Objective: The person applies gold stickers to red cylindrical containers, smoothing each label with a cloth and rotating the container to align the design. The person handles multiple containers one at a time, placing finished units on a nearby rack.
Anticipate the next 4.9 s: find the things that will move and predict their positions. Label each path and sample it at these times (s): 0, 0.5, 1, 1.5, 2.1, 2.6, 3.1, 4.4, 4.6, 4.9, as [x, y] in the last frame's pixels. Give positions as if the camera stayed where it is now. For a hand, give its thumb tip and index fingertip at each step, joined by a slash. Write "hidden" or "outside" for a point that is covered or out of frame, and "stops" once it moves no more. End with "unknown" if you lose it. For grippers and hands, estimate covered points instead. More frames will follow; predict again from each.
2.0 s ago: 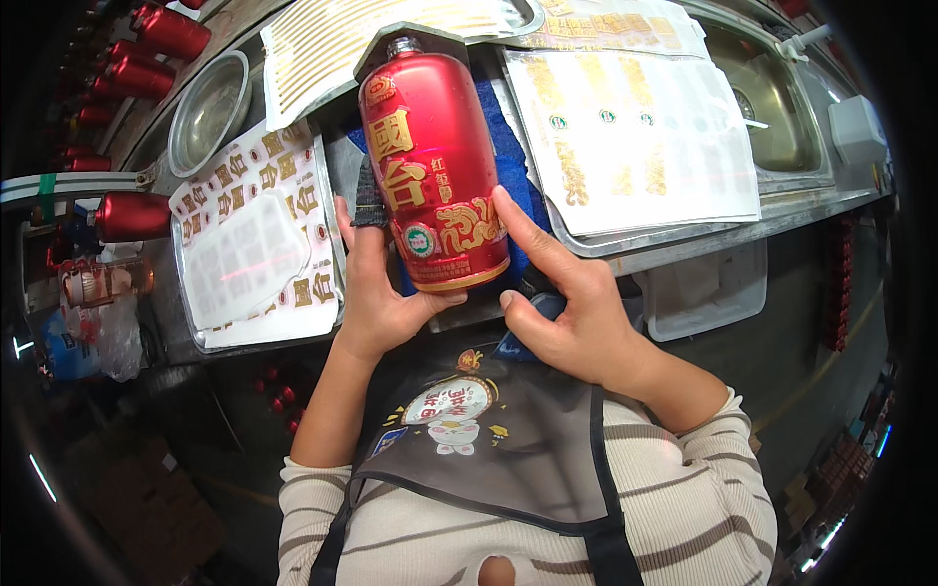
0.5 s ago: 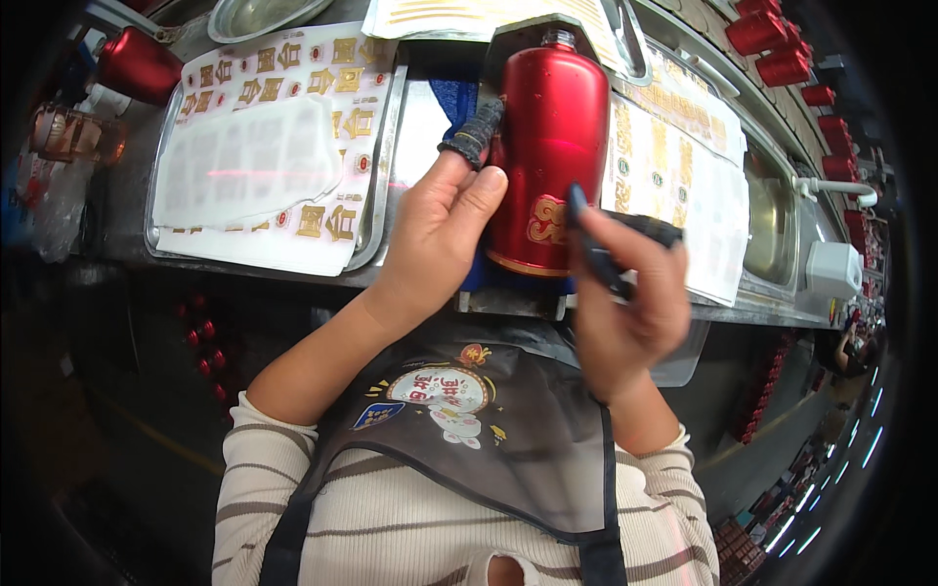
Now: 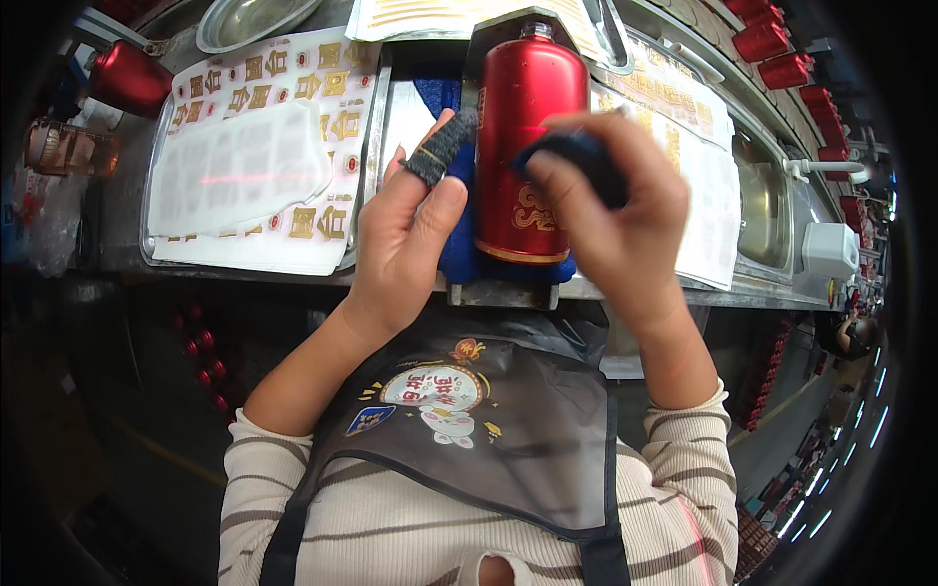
blue plastic squeegee: [575, 164] [554, 259] [602, 261] [567, 302] [584, 300] [598, 263] [529, 229] [574, 254] [583, 229] [576, 254]
left hand: [455, 187]/[460, 140] [517, 278]/[541, 190] [503, 264]/[482, 142] [533, 282]/[477, 132] [539, 213]/[490, 146] [549, 240]/[482, 148] [520, 251]/[468, 137] [507, 257]/[531, 191] [478, 251]/[500, 198] [505, 257]/[520, 174]
right hand: [554, 170]/[563, 145] [576, 263]/[575, 241] [590, 254]/[616, 219] [548, 221]/[570, 210] [556, 207]/[579, 203] [594, 193]/[587, 196] [518, 218]/[538, 183] [570, 266]/[587, 251] [570, 257]/[585, 234] [563, 282]/[581, 266]

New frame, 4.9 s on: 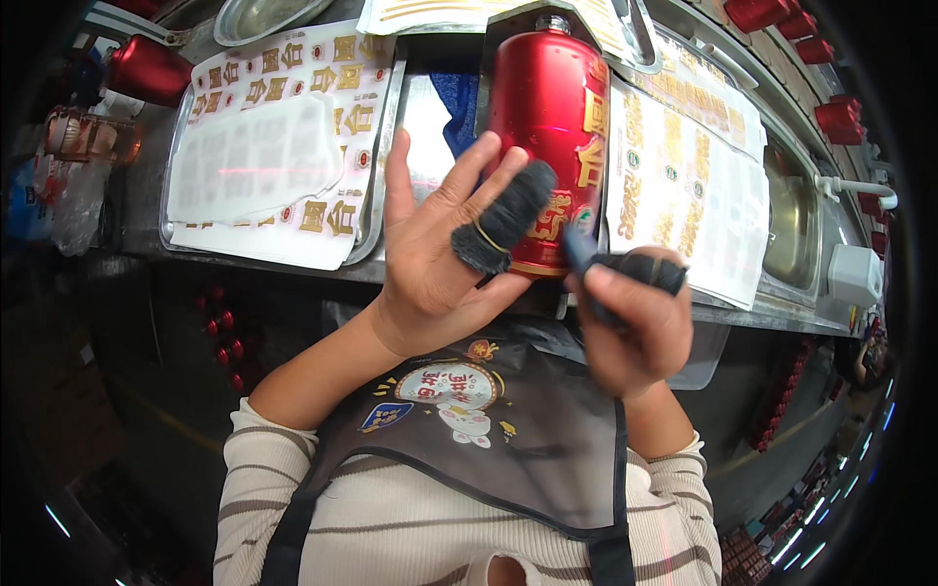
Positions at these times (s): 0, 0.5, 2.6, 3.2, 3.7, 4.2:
red bottle: [547, 144] [547, 133] [132, 416] [243, 376] [269, 369] [146, 380]
blue plastic squeegee: [585, 264] [555, 259] [327, 282] [372, 56] [416, 40] [478, 118]
left hand: [514, 260]/[529, 177] [545, 251]/[575, 165] [145, 175]/[149, 180] [234, 368]/[237, 378] [265, 373]/[270, 378] [120, 229]/[117, 229]
right hand: [571, 292]/[586, 279] [565, 292]/[572, 276] [331, 277]/[278, 238] [359, 49]/[344, 22] [408, 33]/[408, 5] [476, 98]/[474, 70]

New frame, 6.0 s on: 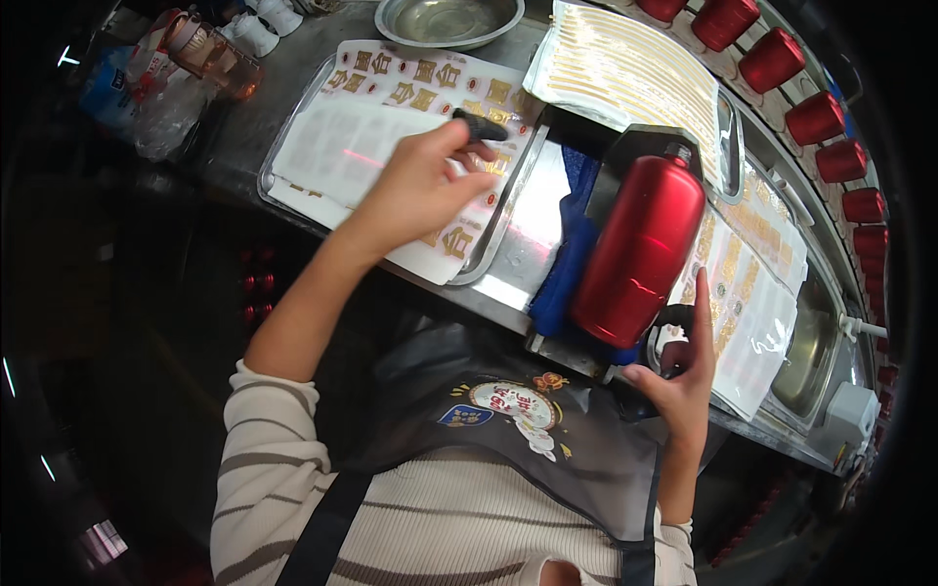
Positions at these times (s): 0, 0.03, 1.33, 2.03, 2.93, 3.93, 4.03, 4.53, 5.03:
blue plastic squeegee: [639, 409] [657, 412] [681, 398] [699, 386] [652, 493] [725, 322] [723, 279] [802, 353] [629, 408]
translucent white cover sheet: [349, 152] [349, 152] [354, 156] [310, 87] [671, 471] hidden hidden hidden hidden
thin gold sticker strip: hidden hidden hidden hidden hidden hidden [600, 129] [779, 244] [601, 325]
left hand: [527, 191]/[518, 157] [477, 191]/[477, 158] [428, 209]/[433, 179] [280, 66]/[271, 61] [516, 74]/[508, 62] [504, 92]/[476, 82] [529, 85]/[502, 70] [763, 212]/[764, 168] [567, 313]/[568, 264]
right hand: [623, 362]/[701, 266] [633, 365]/[705, 271] [683, 342]/[725, 280] [713, 317]/[744, 265] [676, 480]/[667, 479] [747, 262]/[765, 234] [734, 213]/[745, 174] [798, 264]/[788, 270] [630, 339]/[633, 346]

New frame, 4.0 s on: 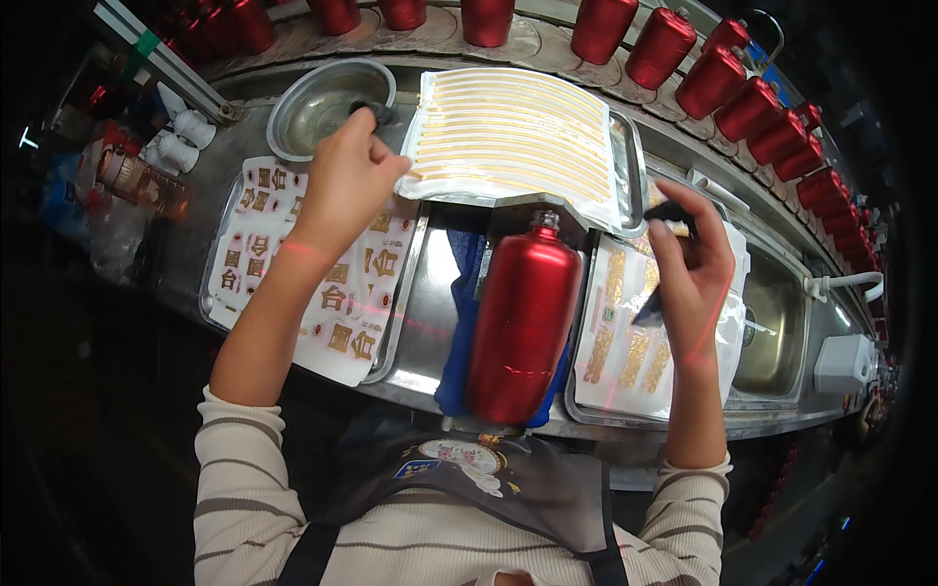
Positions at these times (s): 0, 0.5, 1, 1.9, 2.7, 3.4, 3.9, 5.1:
red bottle: [525, 325] [525, 325] [525, 325] [525, 325] [525, 308] [524, 295] [534, 285] [527, 281]
blue plastic squeegee: [651, 308] [748, 379] [573, 453] [571, 440] [570, 453] [573, 442] [554, 436] [572, 441]
thin gold sticker strip: [491, 182] [691, 275] [523, 384] [519, 366] [529, 376] [523, 370] [521, 365] [517, 363]
left hand: [409, 158]/[377, 153] [648, 260]/[648, 198] [483, 382]/[473, 337] [472, 353]/[461, 310] unknown
right hand: [652, 232]/[658, 183] [726, 285]/[719, 289] [559, 389]/[566, 394] [561, 375]/[565, 382] [561, 384]/[571, 396] [564, 379]/[574, 390] [535, 371]/[559, 380] [554, 374]/[557, 377]

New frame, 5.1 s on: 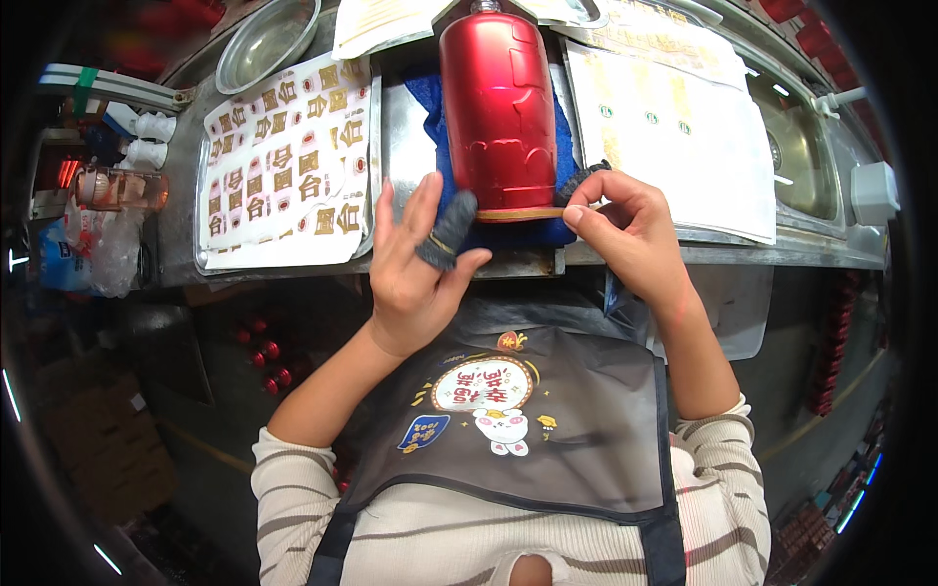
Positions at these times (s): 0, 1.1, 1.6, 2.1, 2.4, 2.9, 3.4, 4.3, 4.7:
blue plastic squeegee: [616, 297] [615, 307] [609, 295] [608, 300] [613, 302] [617, 290] [608, 299] [596, 293] [599, 296]
thin gold sticker strip: [520, 214] [516, 218] [527, 212] [547, 212] [519, 217] [547, 211] [513, 218] [510, 217] [529, 219]
left hand: [480, 249]/[467, 200] [470, 254]/[452, 215] [473, 249]/[471, 220] [520, 220]/[534, 172] [478, 249]/[463, 203] [495, 240]/[493, 227] [476, 246]/[459, 199] [486, 246]/[466, 186] [490, 249]/[499, 219]

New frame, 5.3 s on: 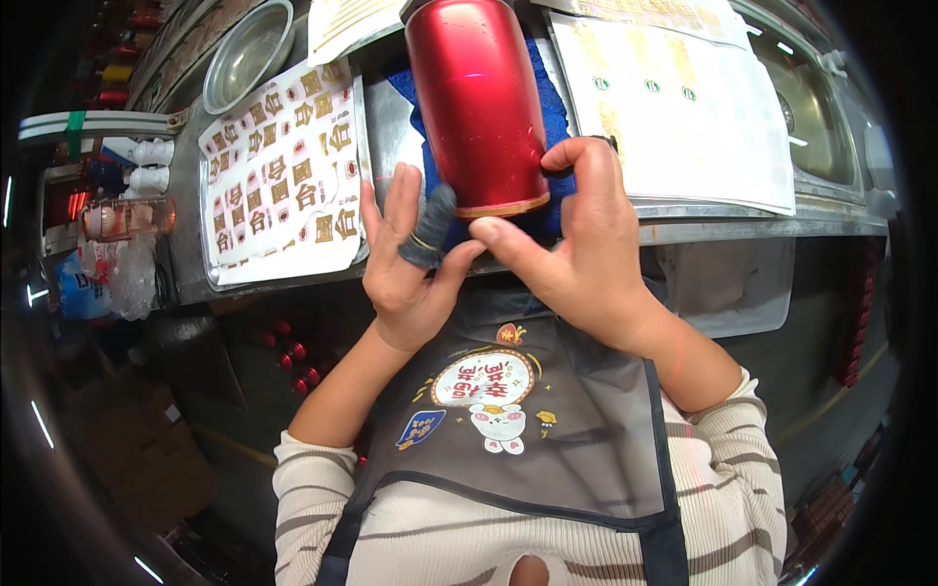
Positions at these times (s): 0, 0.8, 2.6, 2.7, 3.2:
thin gold sticker strip: [506, 207] [523, 204] [481, 213] [501, 205] [519, 202]
left hand: [478, 244]/[450, 193] [476, 242]/[472, 218] [476, 215]/[441, 135] [481, 206]/[449, 123] [483, 203]/[441, 117]
right hand: [500, 213]/[553, 162] [517, 200]/[546, 161] [535, 245]/[521, 237] [558, 245]/[550, 231] [524, 268]/[501, 247]

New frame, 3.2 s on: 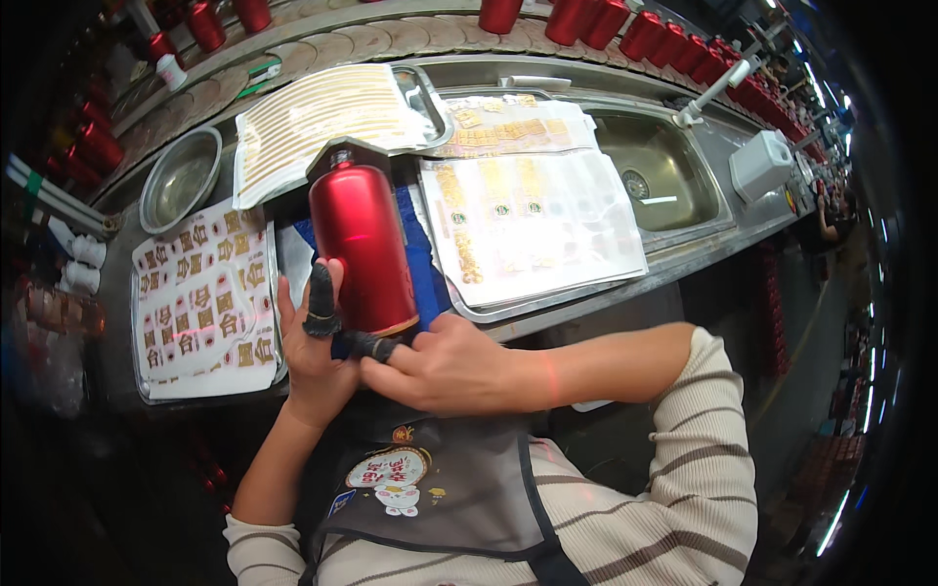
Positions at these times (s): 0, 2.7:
left hand: [367, 331]/[330, 265] [361, 251]/[349, 235]
right hand: [402, 376]/[381, 362] [384, 256]/[417, 222]

